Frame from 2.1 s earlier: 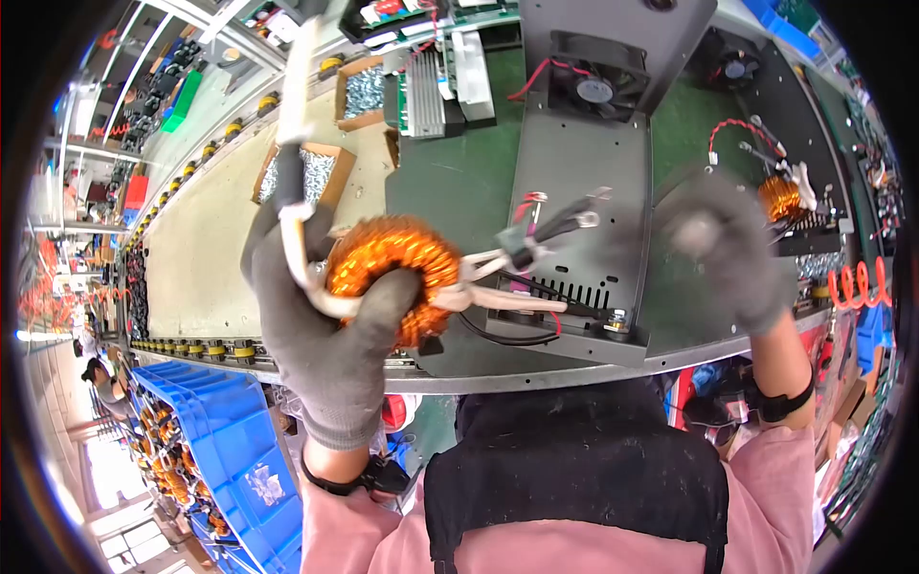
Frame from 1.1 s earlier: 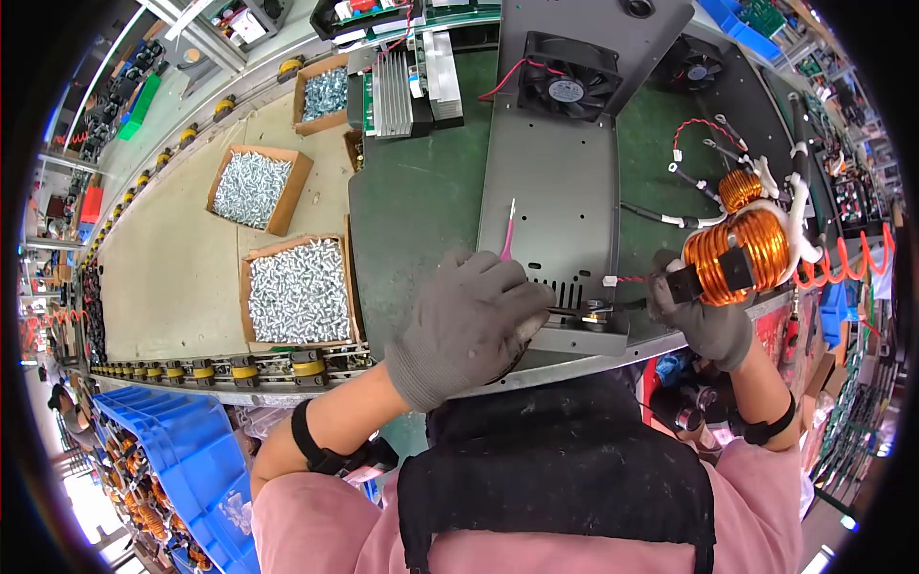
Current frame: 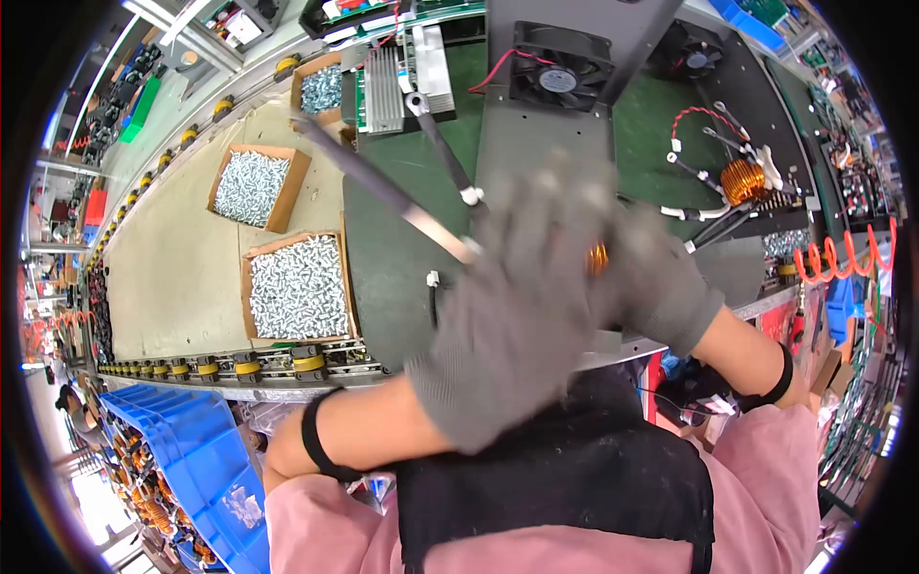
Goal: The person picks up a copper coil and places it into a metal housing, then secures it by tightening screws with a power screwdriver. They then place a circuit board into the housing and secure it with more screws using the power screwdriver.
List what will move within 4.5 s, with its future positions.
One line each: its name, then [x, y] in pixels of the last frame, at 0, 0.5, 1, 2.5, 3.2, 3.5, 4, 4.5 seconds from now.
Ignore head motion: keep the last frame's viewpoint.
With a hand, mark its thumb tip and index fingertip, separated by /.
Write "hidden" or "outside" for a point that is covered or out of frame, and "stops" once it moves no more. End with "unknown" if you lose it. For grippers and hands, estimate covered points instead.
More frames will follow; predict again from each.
copper coil with leads: [592, 258] [538, 245] [585, 256] [587, 259] [542, 215] [547, 221] stops
gray metal housing with fan: [553, 151] [553, 151] [553, 151] [567, 125] [624, 152] [614, 182] stops
red and black power screwdriver: hidden hidden hidden hidden hidden hidden [802, 315] [757, 337]
left hand: [588, 299]/[625, 237] [527, 282]/[521, 210] [542, 280]/[566, 220] [552, 258]/[572, 209] [482, 210]/[489, 157] [316, 283]/[303, 245] [287, 272]/[290, 258] [258, 258]/[291, 243]
right hand: [583, 290]/[585, 222] [670, 301]/[623, 273] [676, 176]/[634, 161] [611, 70]/[625, 48] [613, 34]/[617, 4] [702, 216]/[705, 182] [789, 350]/[792, 326] [792, 326]/[797, 316]

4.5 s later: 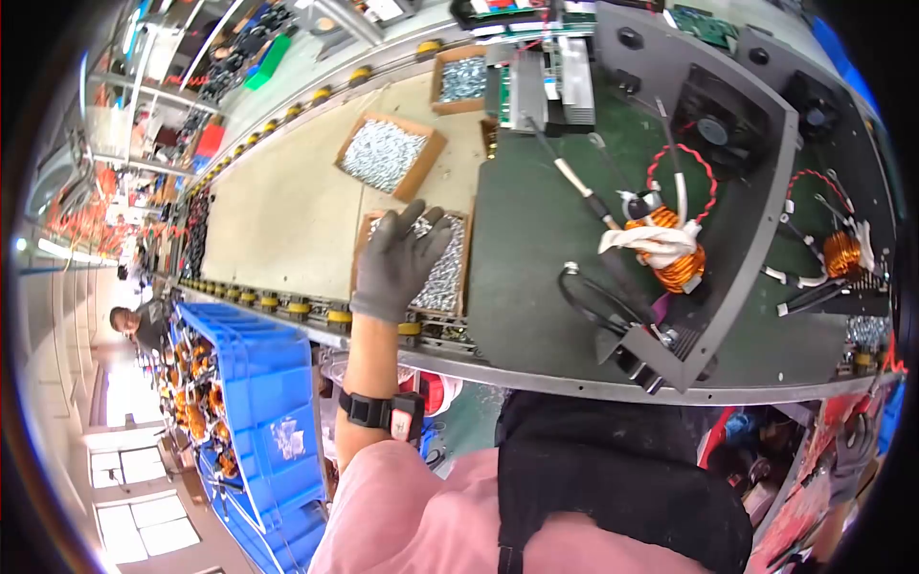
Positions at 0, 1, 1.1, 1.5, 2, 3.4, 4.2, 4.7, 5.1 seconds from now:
copper coil with leads: [666, 251] [666, 251] [666, 251] [666, 251] [666, 251] [647, 287] stops
red and black power screwdriver: [817, 423] [626, 417] [629, 418] [636, 427] [745, 419] [755, 423] [783, 367] [794, 298] [813, 319]
left hand: [387, 214]/[420, 208] [535, 361]/[552, 348] [537, 361]/[553, 347] [545, 385]/[566, 373] [554, 215]/[548, 193] [617, 292]/[645, 256] [427, 139]/[454, 124] [710, 50]/[718, 63] [741, 141]/[742, 95]
right hand: [849, 426]/[856, 417] [618, 461]/[648, 406] [619, 462]/[650, 408] [625, 462]/[657, 409] [705, 482]/[744, 416] [728, 465]/[754, 400] [747, 433]/[778, 340] [775, 367]/[798, 304] [815, 373]/[795, 316]

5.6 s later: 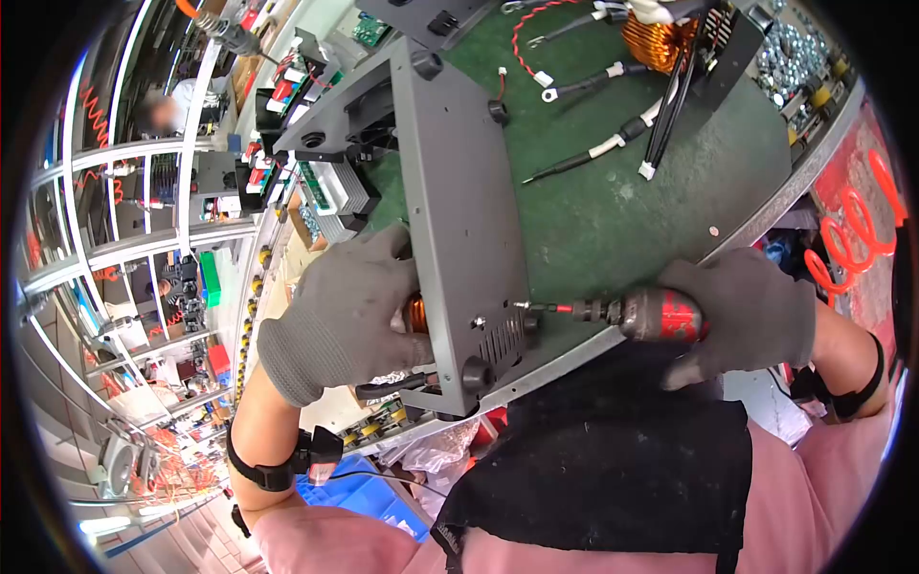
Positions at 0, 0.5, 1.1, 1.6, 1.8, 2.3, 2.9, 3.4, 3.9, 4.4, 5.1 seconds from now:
copper coil with leads: [416, 313] [414, 317] [417, 317] [419, 313] [418, 323] [364, 325] stops
copper coil with leads: [662, 37] [662, 37] [662, 37] [662, 37] [662, 37] [662, 37] [662, 37] [662, 37] [662, 37] [562, 45] [584, 66]
red and black power screwdriver: [653, 314] [644, 304] [636, 302] [650, 275] [667, 204] [648, 204] [654, 145] [661, 137] [715, 77] [695, 16] [700, 5]
left hand: [438, 337]/[431, 273] [441, 333]/[440, 267] [445, 330]/[449, 261] [441, 340]/[435, 275] [426, 347]/[420, 291] [236, 291]/[274, 272] [546, 184]/[557, 177] [535, 155]/[552, 145] [526, 160]/[536, 150] [568, 127]/[546, 80] [575, 87]/[537, 70]
right hand: [674, 381]/[670, 293] [669, 359]/[669, 278] [663, 350]/[661, 273] [675, 316]/[666, 230] [685, 245]/[671, 176] [668, 233]/[663, 183] [680, 167]/[662, 128] [686, 160]/[671, 122] [756, 105]/[715, 79] [741, 46]/[690, 7] [732, 38]/outside

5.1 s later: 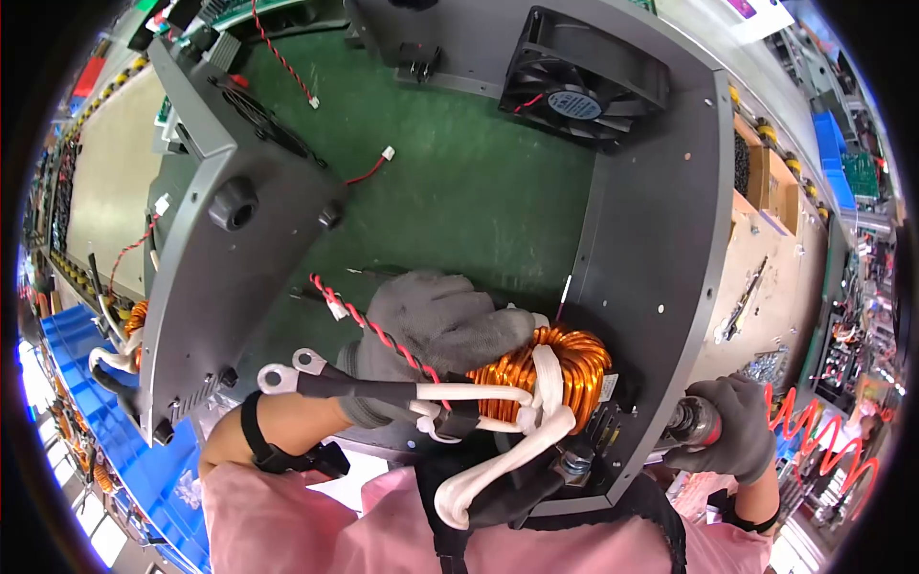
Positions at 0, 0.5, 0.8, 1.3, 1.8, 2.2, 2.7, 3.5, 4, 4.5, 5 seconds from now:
copper coil with leads: [553, 380] [500, 414] [498, 424] [514, 418] [523, 435] [523, 435] [523, 435] [495, 425] [456, 424] [451, 413] [546, 392]
red and black power screwdriver: [692, 422] [684, 444] [684, 448] [676, 444] [654, 466] [577, 502] [576, 495] [640, 449] [618, 423] [608, 407] hidden
left hand: [516, 388]/[518, 319] [429, 392]/[459, 369] [446, 385]/[470, 371] [463, 396]/[488, 362] [378, 449]/[391, 418] [507, 504]/[500, 479] [528, 495]/[509, 472] [388, 424]/[357, 368] [412, 331]/[404, 261] [415, 329]/[417, 260] [421, 353]/[416, 263]
right hand: [665, 458]/[694, 394] [648, 477]/[674, 413] [645, 476]/[673, 413] [641, 479]/[683, 410] [632, 515]/[658, 448] [561, 528]/[588, 485] [565, 524]/[592, 478] [626, 500]/[654, 436] [644, 464]/[654, 411] [644, 433]/[662, 396] [684, 430]/[720, 396]

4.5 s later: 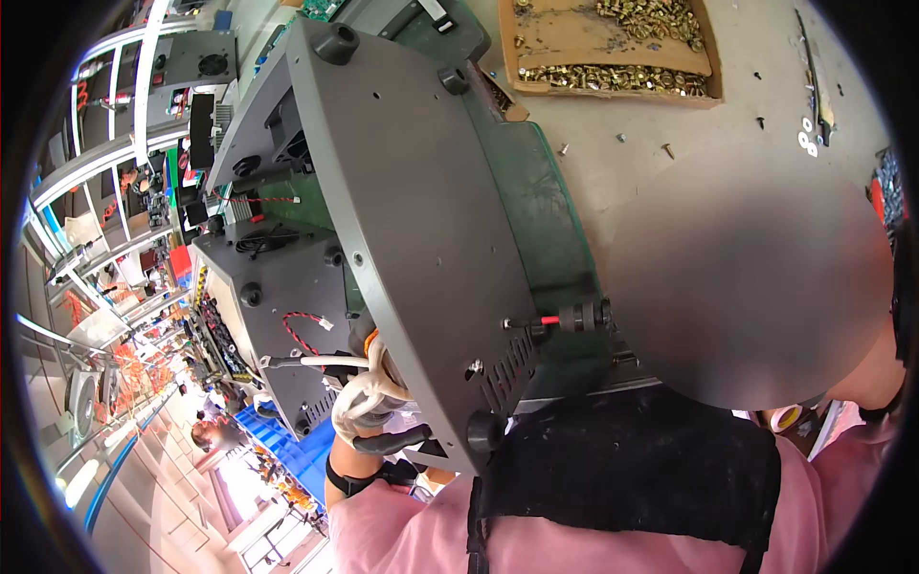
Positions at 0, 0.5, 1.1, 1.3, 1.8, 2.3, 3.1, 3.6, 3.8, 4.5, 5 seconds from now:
copper coil with leads: [376, 359] [367, 329] [406, 425] [438, 532] [438, 532] [438, 532] [719, 294] [743, 331] [753, 349] [714, 295] [723, 343]
gray metal housing with fan: [280, 323] [280, 323] [280, 323] [280, 323] [280, 323] [374, 254] [354, 263] stops
gray metal housing with fan: [416, 230] [416, 230] [416, 230] [416, 230] [416, 230] [416, 230] [787, 179] [800, 83] [794, 111] stops
left hand: [429, 301]/[402, 252] [408, 320]/[370, 263] [521, 316]/[488, 252] [516, 425]/[542, 378] [306, 411]/[281, 389] [345, 425]/[331, 418] [650, 385]/[696, 357] [615, 376]/[665, 299] [606, 387]/[675, 303] [628, 365]/[665, 294] [598, 368]/[676, 306]
right hand: [695, 336]/[683, 276] [774, 315]/[806, 242] unknown

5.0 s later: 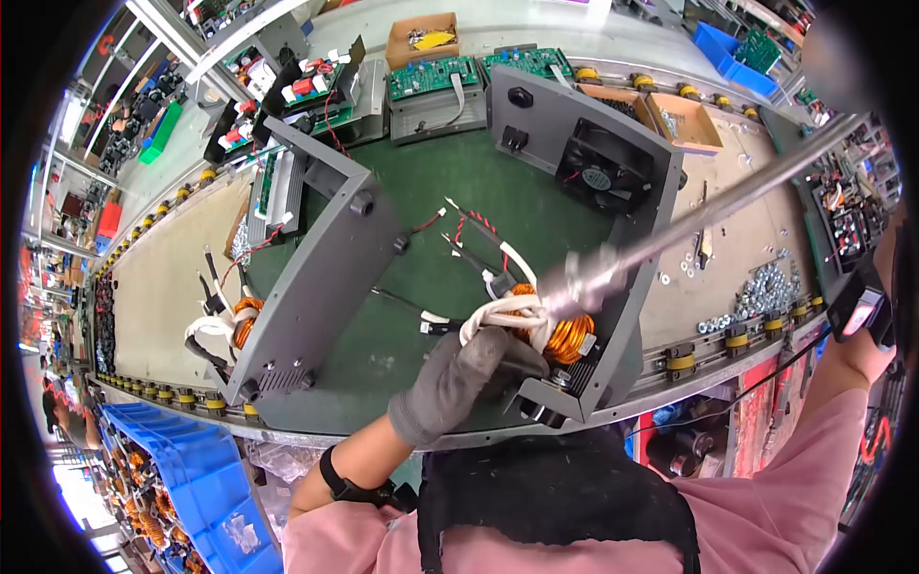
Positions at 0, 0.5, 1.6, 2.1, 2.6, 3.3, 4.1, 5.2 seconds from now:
copper coil with leads: [246, 323] [246, 323] [246, 323] [246, 323] [246, 323] [489, 304] [511, 320] [491, 320]
copper coil with leads: [557, 327] [550, 317] [553, 334] [619, 317] [708, 288] stops
pneumatic wrench with long socket shaft: [826, 141] [726, 124] [717, 156] [782, 225] [756, 180] [717, 126] [732, 160] [699, 166]
left hand: [488, 335]/[534, 345] [487, 329]/[533, 364] [502, 317]/[537, 331] [565, 340]/[575, 335] unknown

